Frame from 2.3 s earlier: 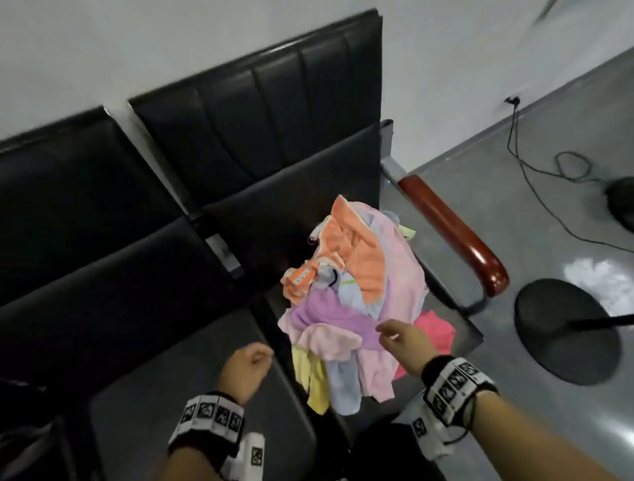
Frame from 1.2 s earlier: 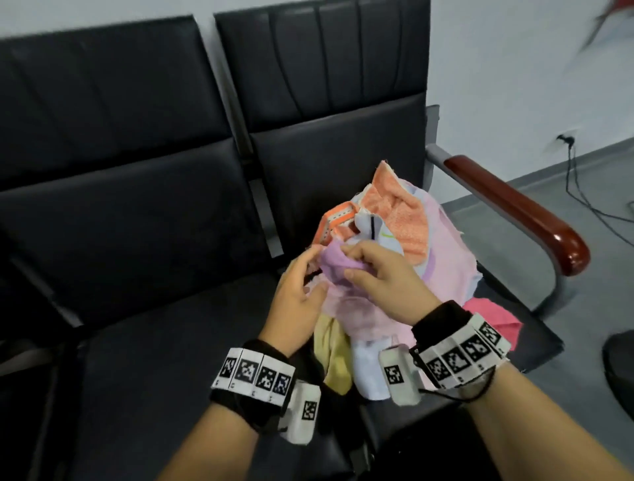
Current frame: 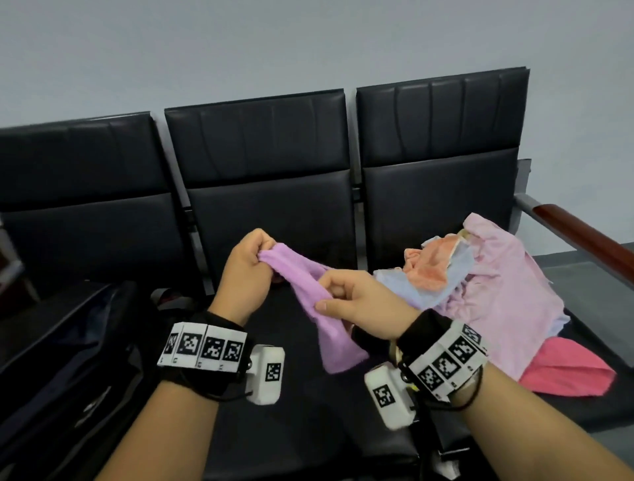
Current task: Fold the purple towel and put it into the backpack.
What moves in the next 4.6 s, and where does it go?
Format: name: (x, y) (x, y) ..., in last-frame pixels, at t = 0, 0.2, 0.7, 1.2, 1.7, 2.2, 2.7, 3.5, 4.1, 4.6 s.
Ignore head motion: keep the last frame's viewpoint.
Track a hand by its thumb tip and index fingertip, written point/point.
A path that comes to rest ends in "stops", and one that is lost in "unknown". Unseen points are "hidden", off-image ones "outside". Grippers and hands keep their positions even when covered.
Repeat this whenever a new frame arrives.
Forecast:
purple towel: (315, 298) (254, 309) (260, 333) (270, 337) (269, 320) (217, 327) (239, 417) (277, 383) (283, 351) (256, 410)
left hand: (271, 256)/(266, 260) (211, 263)/(207, 264) (255, 309)/(254, 315) (242, 327)/(256, 313) (203, 314)/(211, 313) outside (148, 341)/(180, 334) (245, 310)/(247, 316) (216, 328)/(227, 304) (247, 357)/(261, 348)
right hand: (314, 305)/(317, 304) (258, 314)/(254, 315) (266, 309)/(274, 309) (286, 292)/(277, 299) (317, 271)/(301, 275) (367, 275)/(354, 276) (295, 313)/(282, 316) (322, 358)/(329, 365) (338, 321)/(320, 303) (275, 372)/(268, 374)

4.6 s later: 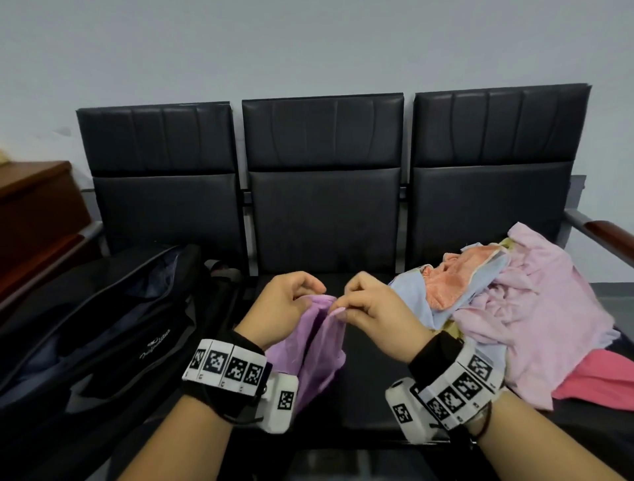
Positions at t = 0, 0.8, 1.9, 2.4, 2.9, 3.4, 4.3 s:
purple towel: (313, 347) (320, 355) (295, 340) (293, 312) (308, 297) (305, 271) (326, 367)
left hand: (309, 300)/(324, 292) (331, 305)/(336, 298) (255, 273)/(267, 264) (189, 255)/(199, 244) (174, 247)/(188, 236) (202, 239)/(214, 227) (239, 358)/(250, 352)
right hand: (335, 312)/(329, 313) (322, 314)/(333, 313) (352, 377)/(364, 370) (397, 288)/(398, 288) (427, 233)/(426, 217) (408, 218)/(403, 217) (400, 342)/(401, 347)

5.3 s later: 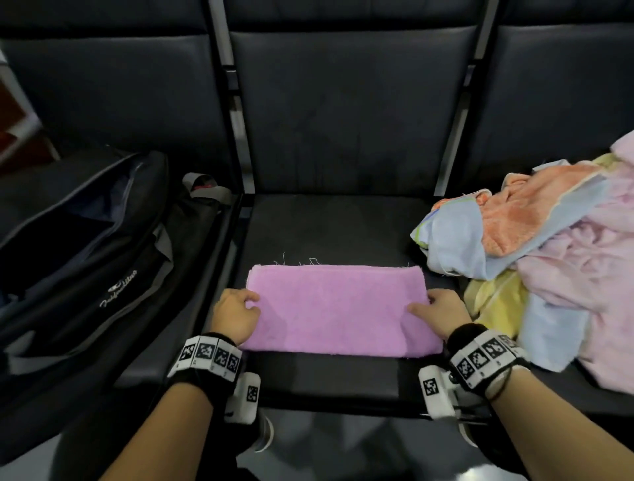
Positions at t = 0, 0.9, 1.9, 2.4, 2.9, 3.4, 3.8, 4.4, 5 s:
purple towel: (337, 309) (308, 318) (310, 311) (310, 303) (315, 306) (344, 319) (340, 320) (325, 315) (199, 238)
left hand: (249, 310)/(258, 299) (278, 298)/(284, 301) (276, 329)/(296, 318) (299, 337)/(299, 323) (282, 330)/(293, 327) (303, 317)/(301, 318) (302, 314)/(297, 307) (305, 333)/(299, 283) (202, 222)/(202, 197)
right hand: (411, 307)/(418, 309) (298, 302)/(303, 279) (331, 365)/(314, 350) (347, 331)/(334, 319) (349, 339)/(344, 337) (382, 310)/(388, 317) (368, 311)/(374, 289) (334, 305)/(339, 289) (192, 191)/(194, 153)

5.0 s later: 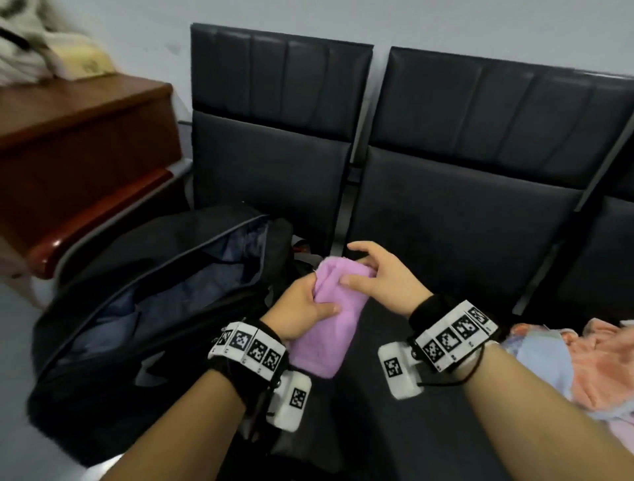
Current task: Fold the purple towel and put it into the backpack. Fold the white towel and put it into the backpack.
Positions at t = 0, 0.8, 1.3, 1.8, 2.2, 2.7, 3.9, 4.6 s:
purple towel: (333, 319) (237, 265) (239, 283) (263, 262) (274, 266) hidden hidden hidden
white striped towel: (543, 359) (543, 359) (543, 359) (543, 359) (543, 359) (543, 359) (494, 363) (595, 334)
orange towel: (599, 367) (599, 367) (599, 367) (599, 367) (599, 367) (599, 367) (577, 361) outside
black backpack: (158, 317) (158, 317) (174, 300) (195, 266) (204, 262) (218, 370) stops
left hand: (339, 306)/(340, 283) (228, 262)/(238, 270) (235, 289)/(235, 286) (260, 264)/(261, 260) (269, 256)/(270, 254) (353, 245)/(362, 240) (506, 363)/(512, 359) outside
right hand: (342, 282)/(346, 249) (265, 235)/(262, 226) (282, 247)/(288, 228) (293, 221)/(290, 219) (303, 230)/(299, 226) (400, 269)/(398, 255) (555, 390)/(557, 353) outside

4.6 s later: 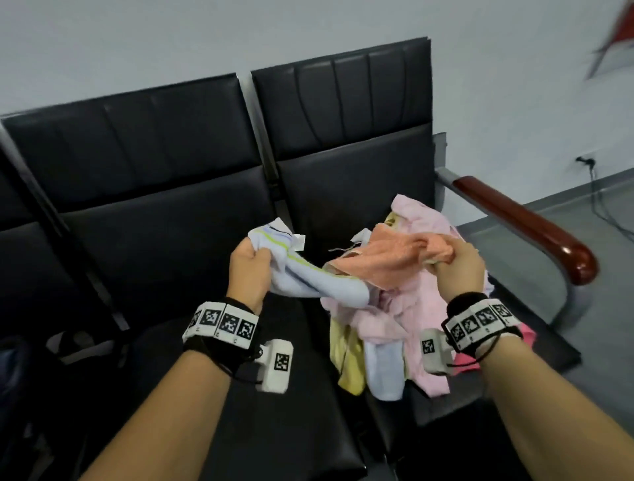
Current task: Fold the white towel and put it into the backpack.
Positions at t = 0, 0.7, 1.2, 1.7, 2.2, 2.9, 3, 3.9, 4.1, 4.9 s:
white striped towel: (302, 270) (233, 314) (191, 418) (204, 383) (204, 355) (220, 424) (221, 425) (227, 392) (227, 399) (227, 425)
orange towel: (391, 256) (380, 327) stops
left hand: (268, 261)/(280, 240) (138, 337)/(157, 318) (117, 405)/(117, 408) (94, 461)/(79, 460) (87, 403)/(82, 411) (155, 416)/(151, 410) (158, 425)/(158, 403) (103, 416)/(114, 412) (120, 397)/(128, 387) (183, 446)/(168, 401)
right hand: (439, 259)/(430, 245) (232, 339)/(245, 340) (119, 414)/(110, 383) (201, 313)/(194, 322) (240, 301)/(234, 312) (158, 407)/(158, 414) (157, 403)/(153, 413) (249, 331)/(241, 318) (233, 372)/(209, 375) (176, 387)/(182, 365)

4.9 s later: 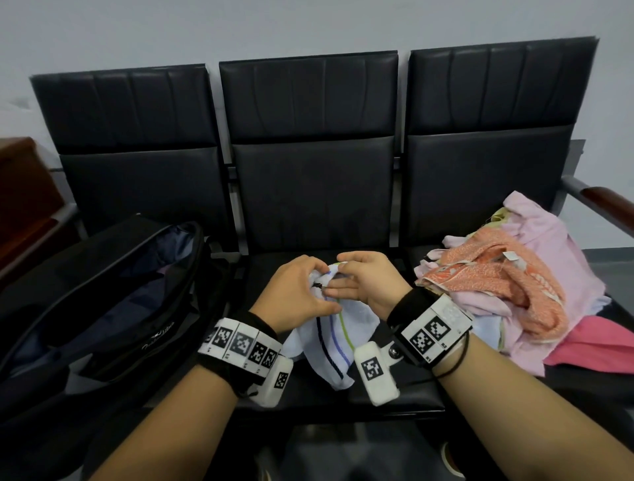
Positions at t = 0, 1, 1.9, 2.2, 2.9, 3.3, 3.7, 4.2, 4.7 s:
white striped towel: (332, 332) (304, 305) (316, 290) (318, 288) (321, 253) (328, 344) (330, 347) (329, 342) (344, 342)
left hand: (340, 305)/(330, 274) (226, 242)/(241, 236) (222, 246)/(230, 242) (220, 238)/(228, 231) (224, 233)/(230, 230) (243, 336)/(248, 337) (256, 327)/(258, 326) (262, 321)/(257, 309) (277, 346)/(283, 343)
right hand: (337, 266)/(336, 257) (374, 308)/(378, 301) (398, 238)/(402, 236) (410, 227)/(409, 215) (414, 224)/(412, 221) (412, 319)/(410, 320) (400, 308)/(398, 305) (385, 303)/(389, 298) (399, 322)/(401, 320)

